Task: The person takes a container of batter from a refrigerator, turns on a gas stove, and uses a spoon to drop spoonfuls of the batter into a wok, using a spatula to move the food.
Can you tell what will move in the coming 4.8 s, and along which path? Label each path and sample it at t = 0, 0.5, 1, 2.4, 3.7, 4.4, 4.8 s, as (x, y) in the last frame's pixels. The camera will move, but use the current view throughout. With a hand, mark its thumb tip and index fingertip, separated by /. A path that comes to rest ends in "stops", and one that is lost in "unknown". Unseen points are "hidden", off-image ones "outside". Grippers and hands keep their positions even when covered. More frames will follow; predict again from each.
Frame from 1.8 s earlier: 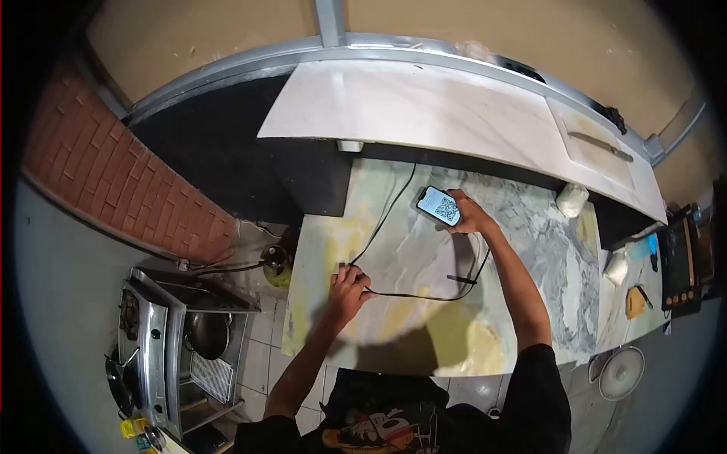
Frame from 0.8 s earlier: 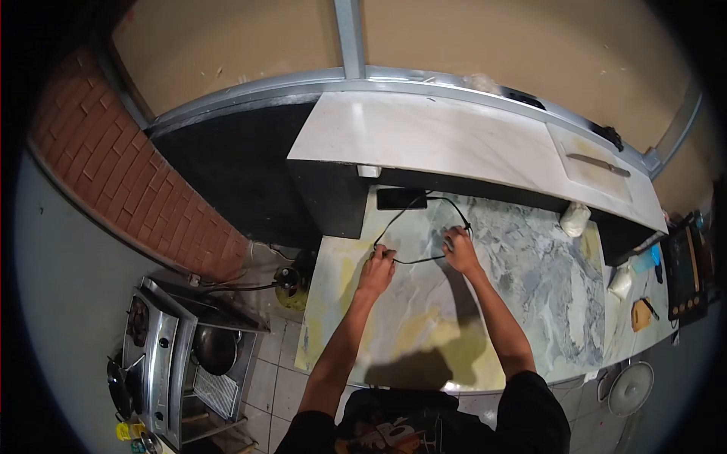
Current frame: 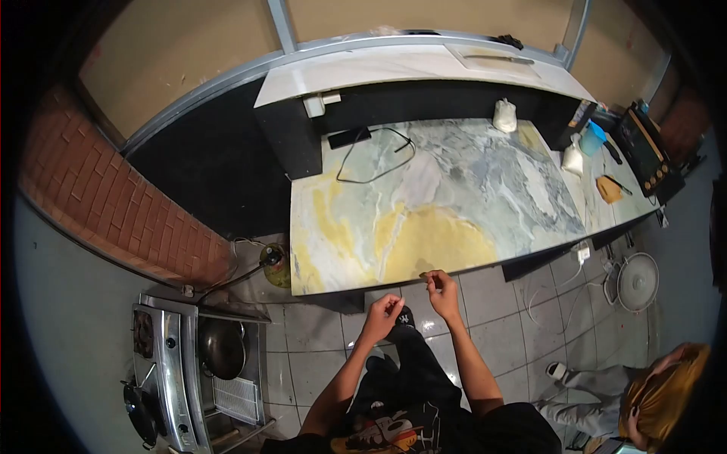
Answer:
left hand: (402, 302)/(399, 305) (446, 300)/(446, 305) (579, 239)/(576, 249) (677, 332)/(674, 335) unknown
right hand: (430, 278)/(428, 276) (493, 277)/(495, 275) (609, 263)/(605, 274) (679, 346)/(677, 346) unknown

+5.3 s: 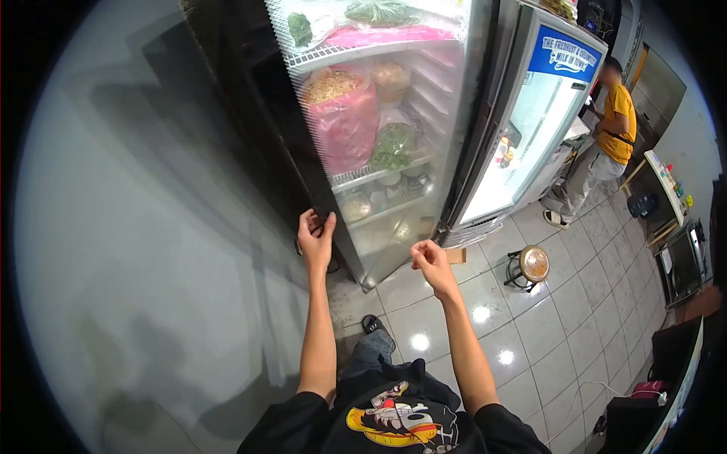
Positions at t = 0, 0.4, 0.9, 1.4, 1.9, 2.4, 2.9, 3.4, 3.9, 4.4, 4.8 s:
black-framed glass refrigerator door: (381, 136) (469, 149) (558, 155) (559, 142) (533, 169) stops
square container of batter: (356, 208) (356, 208) (356, 208) (356, 208) (356, 208) (356, 208) (356, 208) (355, 211) (366, 210) (408, 257) (433, 289)
metal spoon: hidden hidden hidden hidden hidden hidden hidden hidden (390, 216) (440, 269) (462, 295)
left hand: (332, 215)/(317, 210) (391, 285)/(391, 280) (416, 287)/(422, 287) (409, 274)/(417, 273) (394, 219)/(399, 224) (333, 237)/(337, 240) (345, 227)/(349, 228) (352, 266)/(355, 267) (345, 255)/(353, 257) (385, 257)/(407, 252) (406, 282)/(429, 271)
right hand: (414, 251)/(413, 253) (425, 306)/(453, 267) (523, 278)/(537, 277) (551, 264)/(565, 264) (479, 250)/(479, 254) (382, 211)/(380, 214) (369, 220)/(369, 225) (360, 218)/(360, 220) (386, 220)/(384, 227) (430, 277)/(427, 282) (590, 253)/(612, 252)

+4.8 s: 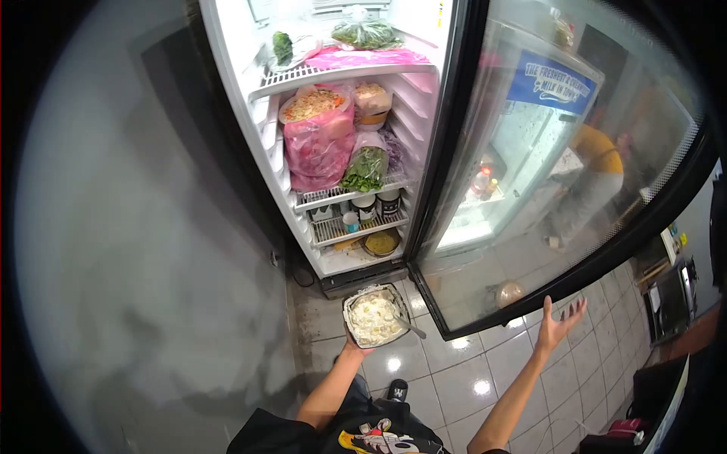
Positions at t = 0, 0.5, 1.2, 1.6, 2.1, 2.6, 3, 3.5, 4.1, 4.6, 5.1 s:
black-framed glass refrigerator door: (551, 176) (522, 151) (355, 143) (363, 129) (350, 146) (350, 146) (350, 146) hidden hidden hidden hidden
square container of batter: (376, 317) (342, 359) (272, 359) (252, 331) (280, 316) (509, 406) (564, 447) (614, 436) (654, 404) (671, 372) (685, 342)
metal spoon: (410, 326) (384, 360) (309, 351) (290, 335) (316, 334) (497, 427) outside (611, 453) (651, 416) (671, 382) (686, 351)
left hand: (355, 306)/(379, 299) (326, 343)/(346, 333) (265, 355)/(277, 341) (246, 325)/(262, 313) (278, 304)/(295, 301) (497, 381)/(511, 386) (559, 421)/(561, 437) (608, 420)/(607, 431) (648, 393)/(648, 402) (666, 362)/(665, 370) (679, 334)/(678, 342)
right hand: (553, 298)/(579, 298) (495, 332)/(505, 312) (271, 282)/(289, 288) (251, 214)/(264, 222) (280, 248)/(292, 250) (528, 426)/(520, 423) outside outside (652, 419)/(647, 424) (673, 385)/(669, 387) (687, 354)/(686, 356)

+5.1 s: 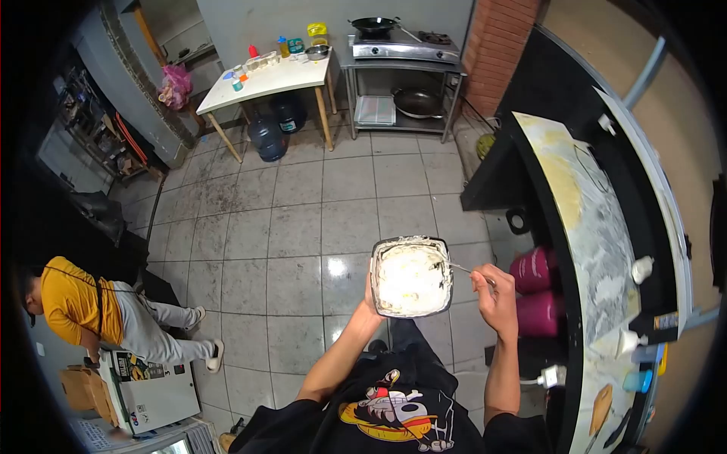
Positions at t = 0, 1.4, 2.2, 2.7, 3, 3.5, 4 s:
square container of batter: (410, 277) (346, 74) (348, 70) (362, 86) (368, 95) (373, 104) hidden
metal spoon: (458, 267) (361, 54) (358, 66) (377, 79) (382, 85) (388, 94) hidden
left hand: (377, 254)/(411, 251) (334, 69)/(349, 68) (333, 68)/(344, 67) (343, 91)/(354, 84) (349, 100)/(360, 94) (351, 110)/(361, 104) unknown
right hand: (475, 272)/(475, 278) (363, 53)/(366, 54) (375, 56)/(379, 57) stops

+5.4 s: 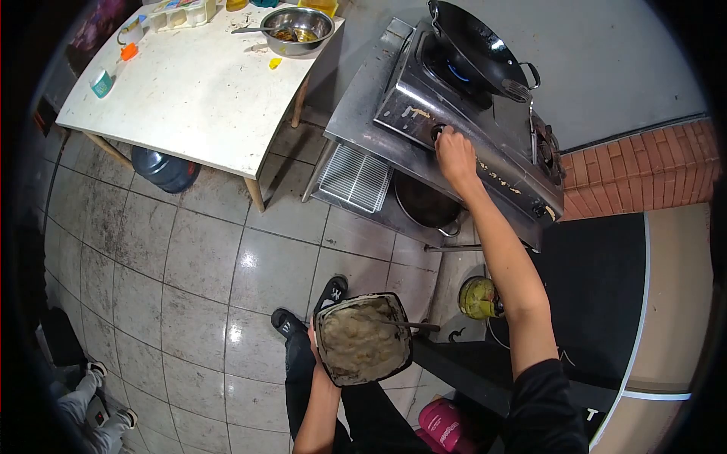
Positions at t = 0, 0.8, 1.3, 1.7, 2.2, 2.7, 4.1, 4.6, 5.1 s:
square container of batter: hidden hidden hidden hidden (457, 159) (352, 122) (176, 154) (243, 157) (308, 235)
metal spoon: hidden hidden hidden hidden (475, 146) (395, 110) (223, 132) (303, 149) (357, 182)
slotted metal spatula: (530, 111) (530, 111) (530, 111) (537, 125) (526, 119) (496, 76) (269, 68) (260, 72) (260, 72)
right hand: (441, 139)/(449, 138) (439, 138)/(448, 137) (525, 182)/(531, 172) (554, 164)/(560, 153) (543, 152)/(546, 143) (507, 118)/(504, 114) (249, 95)/(254, 100) (347, 92)/(317, 114) (356, 183)/(361, 196)

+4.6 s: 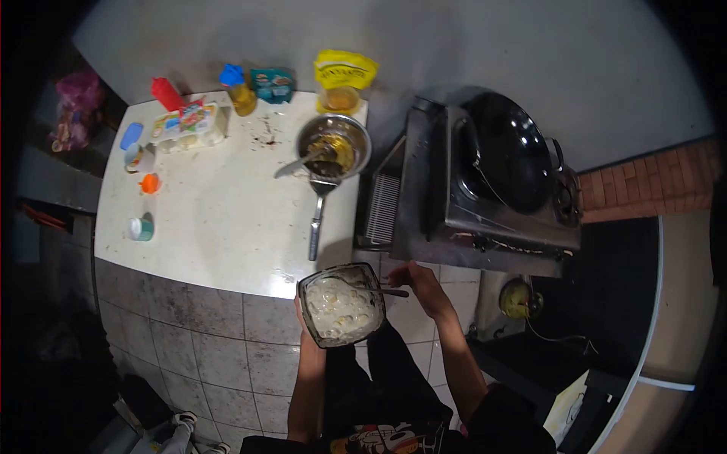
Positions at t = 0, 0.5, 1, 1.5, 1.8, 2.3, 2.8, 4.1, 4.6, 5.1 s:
square container of batter: (341, 304) (388, 324) (384, 351) (382, 367) (384, 365) (410, 376) (479, 347) (505, 252) (504, 255) (510, 256)
metal spoon: (383, 291) (425, 311) (415, 340) (409, 362) (415, 362) (450, 377) (530, 349) (539, 242) (542, 243) (560, 245)
left hand: (296, 297)/(320, 281) (351, 322)/(370, 310) (357, 348)/(373, 338) (358, 362)/(373, 354) (362, 362)/(377, 355) (385, 365)/(404, 359) (448, 332)/(482, 322) (486, 248)/(486, 232) (480, 248)/(487, 233) (488, 248)/(493, 232)
right hand: (412, 263)/(391, 275) (425, 314)/(428, 318) (418, 337)/(419, 345) (413, 361)/(414, 365) (418, 362)/(417, 363) (457, 378)/(457, 378) (538, 355)/(539, 350) (553, 231)/(540, 241) (559, 228)/(546, 240) (575, 231)/(563, 242)

